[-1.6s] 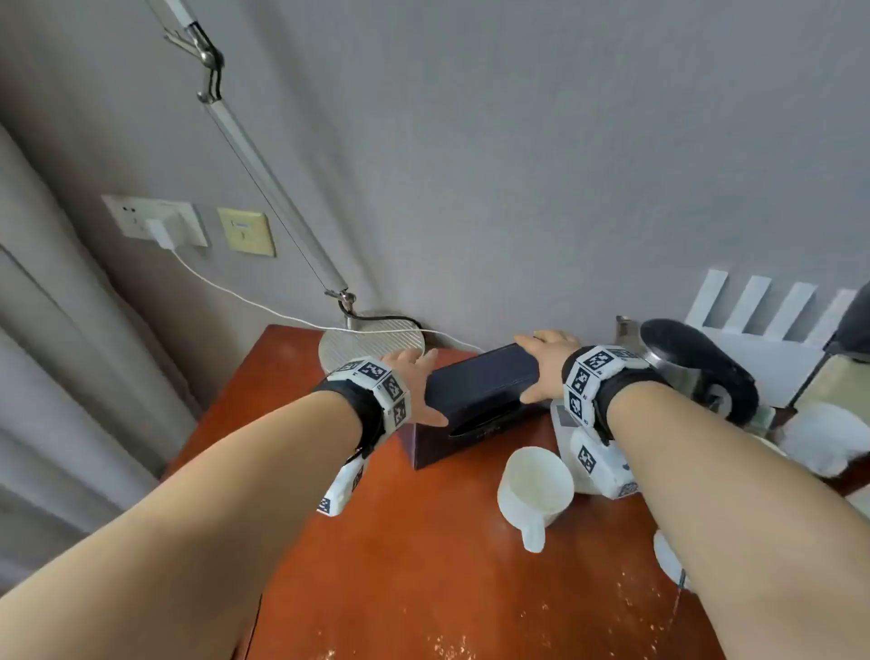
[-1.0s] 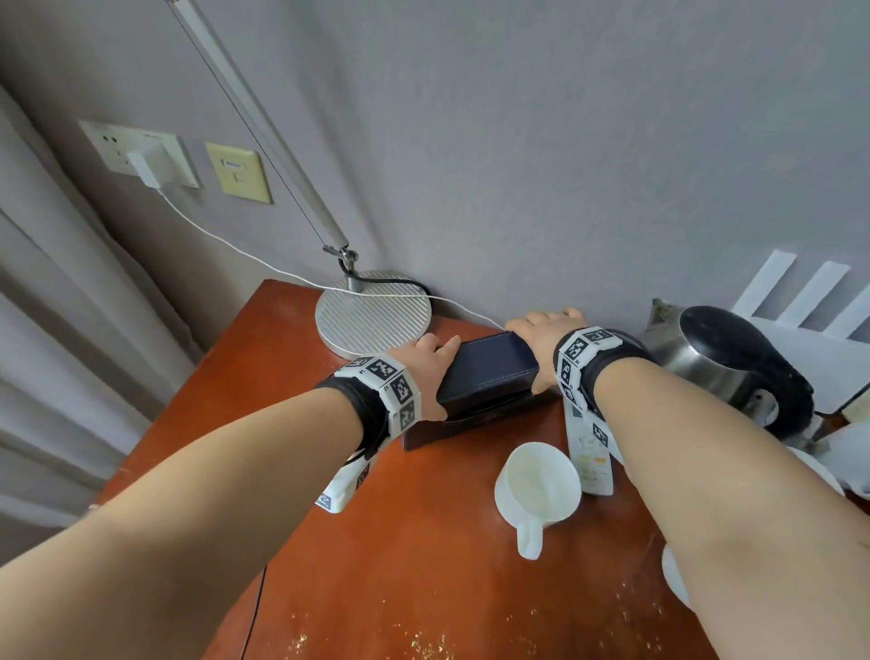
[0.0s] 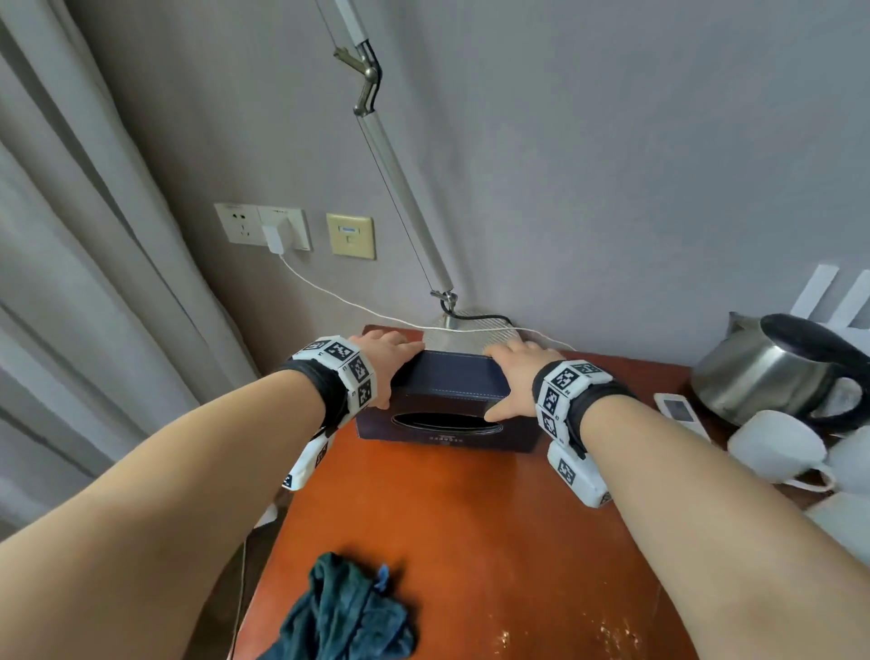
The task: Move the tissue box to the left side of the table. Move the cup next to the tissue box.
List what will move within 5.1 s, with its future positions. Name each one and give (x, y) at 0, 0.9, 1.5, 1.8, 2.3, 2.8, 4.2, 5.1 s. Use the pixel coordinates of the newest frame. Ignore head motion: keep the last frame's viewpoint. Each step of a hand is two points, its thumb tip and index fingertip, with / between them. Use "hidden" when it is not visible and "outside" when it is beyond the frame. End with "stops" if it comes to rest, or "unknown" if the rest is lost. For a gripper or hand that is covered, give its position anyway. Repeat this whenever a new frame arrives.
dark blue tissue box: (449, 401) (417, 374) (428, 373) (410, 366) stops
white cup: (686, 475) (686, 475) (686, 475) (686, 475) (686, 475) (680, 482) (394, 435) (359, 403)
white cup: (843, 524) (843, 524) (843, 524) (843, 524) (843, 524) (848, 536) (482, 455) (403, 418)
left hand: (386, 400)/(423, 338) (347, 355)/(390, 310) (367, 358)/(394, 306) (454, 381)/(466, 311) (683, 480)/(688, 394) (698, 519)/(693, 443) (403, 462)/(392, 386) (354, 422)/(355, 362)
right hand: (481, 414)/(484, 349) (440, 380)/(447, 330) (446, 387)/(453, 327) (515, 397)/(525, 325) (786, 494)/(798, 419) (841, 556)/(844, 480) (483, 485)/(472, 413) (389, 439)/(398, 376)

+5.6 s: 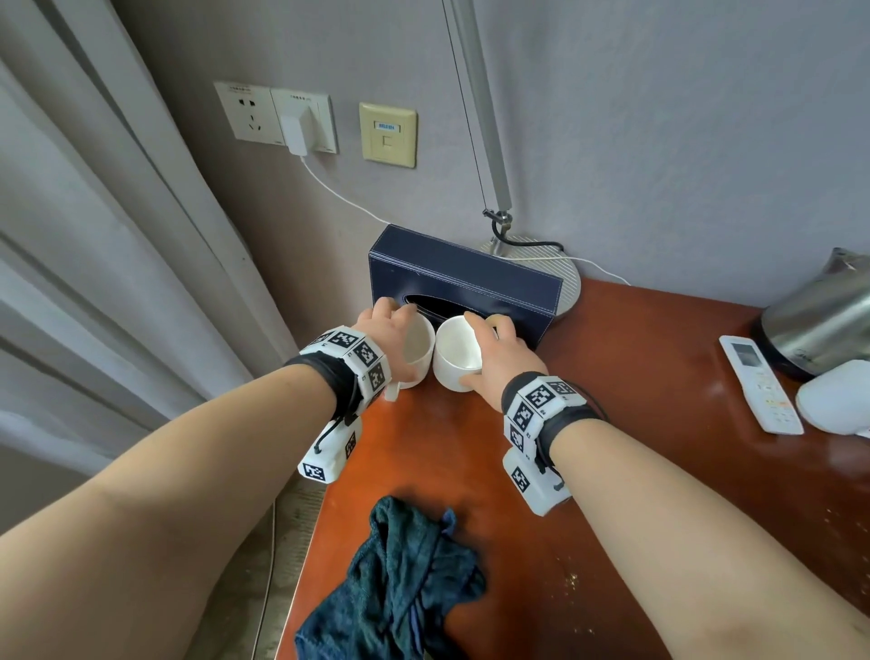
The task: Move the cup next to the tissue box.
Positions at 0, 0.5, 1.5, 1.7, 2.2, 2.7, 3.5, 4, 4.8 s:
white cup: (836, 399) (836, 399) (836, 399) (859, 403) (850, 404) outside (648, 414) (409, 432) (412, 436)
white cup: outside outside outside outside outside outside (717, 427) (501, 442) (473, 420)
left hand: (417, 372)/(411, 303) (482, 369)/(477, 282) outside outside outside outside (684, 457)/(657, 344) (424, 463)/(405, 371) (421, 465)/(398, 380)
right hand: (466, 378)/(468, 315) (531, 383)/(532, 316) outside outside outside outside (723, 470)/(725, 361) (500, 485)/(496, 393) (467, 458)/(477, 373)

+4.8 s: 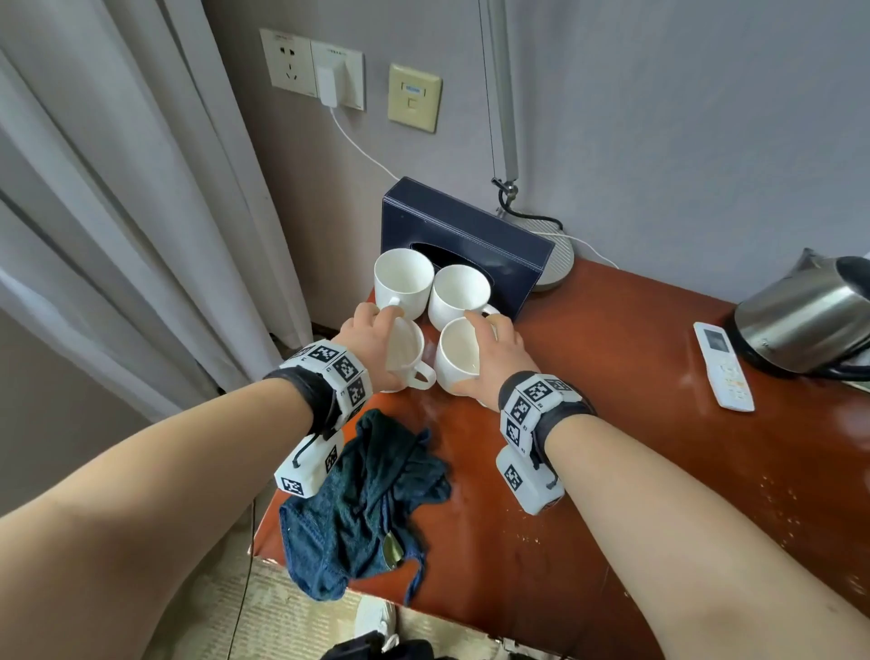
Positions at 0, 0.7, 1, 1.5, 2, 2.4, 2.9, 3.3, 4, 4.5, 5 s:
white cup: (402, 354) (422, 358) (432, 350) (426, 346) (420, 341) stops
white cup: (458, 355) (466, 351) (475, 346) stops
white cup: outside outside outside outside outside outside outside outside outside outside (684, 445)
white cup: outside outside outside outside outside outside outside outside outside outside (765, 406)
left hand: (408, 381)/(396, 308) (421, 385)/(411, 314) (422, 380)/(426, 313) (476, 358)/(468, 277) (755, 402)/(765, 308) outside outside outside outside outside (711, 483)/(703, 390)
right hand: (449, 380)/(466, 309) (451, 380)/(477, 312) (485, 375)/(488, 306) (522, 370)/(543, 292) (799, 412)/(852, 335) outside outside outside outside outside (782, 442)/(784, 358)

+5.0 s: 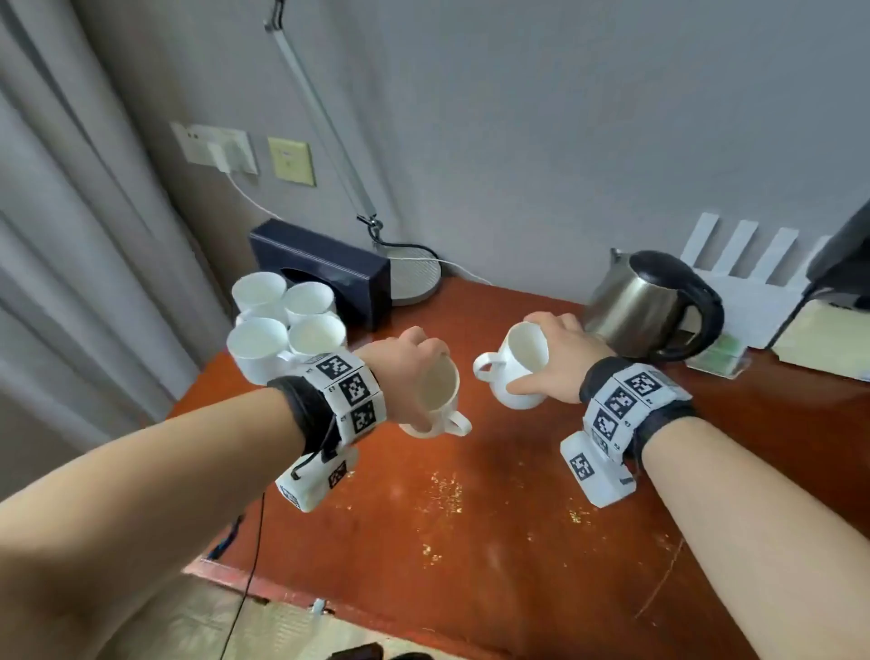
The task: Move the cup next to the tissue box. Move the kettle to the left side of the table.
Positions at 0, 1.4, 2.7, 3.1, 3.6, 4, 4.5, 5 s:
white cup: (435, 397) (260, 402) hidden hidden hidden hidden hidden hidden
white cup: (518, 365) (336, 411) hidden hidden hidden hidden (322, 434) (322, 434)
steel kettle with black handle: (650, 305) (650, 305) (650, 305) (650, 305) (641, 302) (644, 303) (591, 255) (493, 276)
left hand: (435, 420)/(445, 349) (249, 422)/(268, 358) (426, 357)/(436, 289) (580, 324)/(573, 275) (632, 302)/(614, 251) (661, 305)/(627, 251) (630, 247)/(569, 198) (496, 270)/(459, 219)
right hand: (509, 386)/(522, 322) (307, 433)/(318, 369) (495, 371)/(509, 303) (677, 334)/(705, 283) (674, 304)/(688, 271) (678, 303)/(687, 269) (630, 256)/(634, 209) (527, 269)/(526, 226)

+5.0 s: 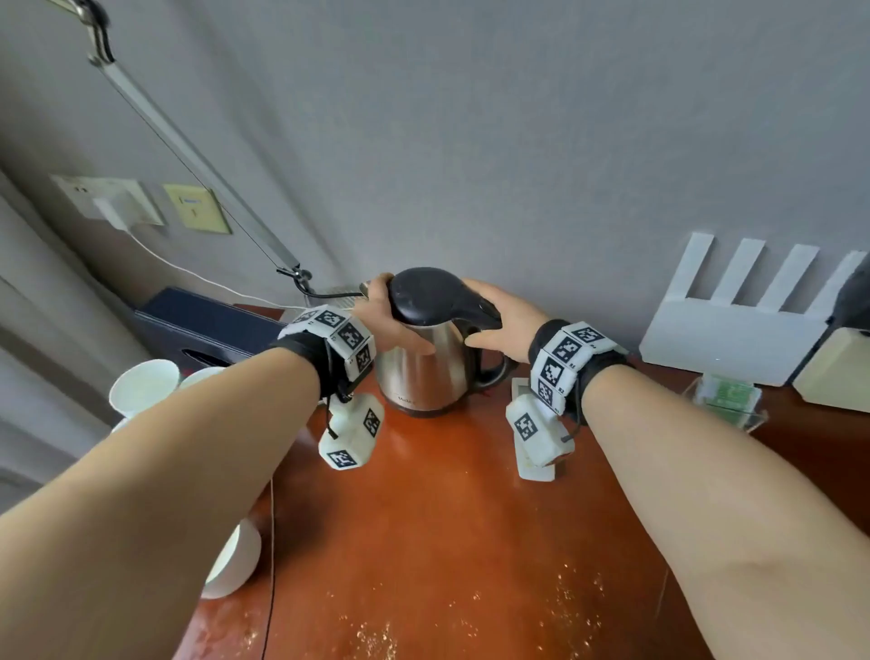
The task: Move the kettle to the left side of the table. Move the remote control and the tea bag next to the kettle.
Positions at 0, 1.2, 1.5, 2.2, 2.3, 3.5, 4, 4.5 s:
steel kettle with black handle: (434, 340) (437, 317) stops
white remote control: (531, 435) (531, 435) (531, 435) (537, 400) (542, 400) (346, 394) (351, 394) (344, 407)
clear holder with green tea bags: (727, 401) (727, 401) (721, 402) (707, 404) (706, 409) (406, 399) (398, 398) (395, 402)
left hand: (426, 345)/(381, 277) (498, 312)/(398, 277) (536, 383)/(482, 308) (547, 457)/(527, 402) (547, 461)/(528, 401) (346, 455)/(337, 393) (350, 425)/(353, 394) (325, 419)/(320, 396)
right hand: (466, 341)/(463, 281) (536, 335)/(539, 294) (655, 400)/(661, 352) (724, 425)/(731, 378) (720, 427)/(731, 395) (411, 416)/(426, 388) (408, 409)/(418, 397) (395, 420)/(408, 381)

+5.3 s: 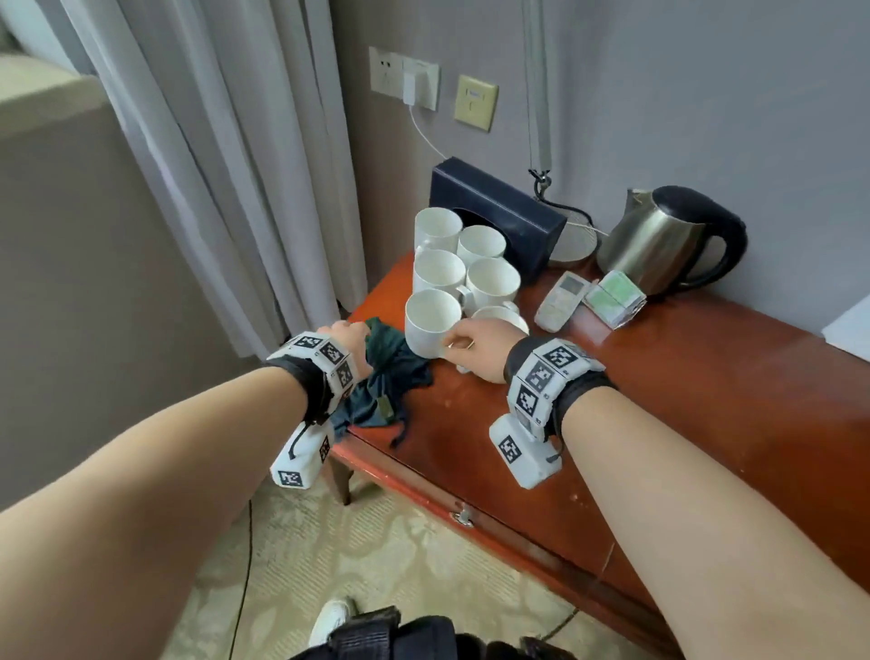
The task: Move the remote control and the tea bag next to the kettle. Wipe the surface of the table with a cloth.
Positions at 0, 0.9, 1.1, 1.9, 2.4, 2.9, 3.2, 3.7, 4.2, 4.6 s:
dark teal cloth: (383, 377) (354, 393) (361, 383) (392, 377) (459, 418) (444, 415) (516, 457) (511, 424) (536, 422) (480, 502)
left hand: (373, 369)/(363, 333) (341, 375)/(340, 364) (348, 369)/(357, 352) (384, 354)/(398, 334) (391, 400)/(405, 358) (388, 450)/(399, 364) (419, 441)/(404, 363) (427, 455)/(414, 363) stops
right hand: (447, 351)/(443, 346) (382, 389)/(379, 364) (383, 383)/(391, 347) (402, 396)/(414, 351) (475, 411)/(493, 389) (441, 436)/(442, 392) (552, 472)/(535, 433) (497, 434)/(502, 389) (529, 432)/(539, 392) (501, 520)/(460, 475)

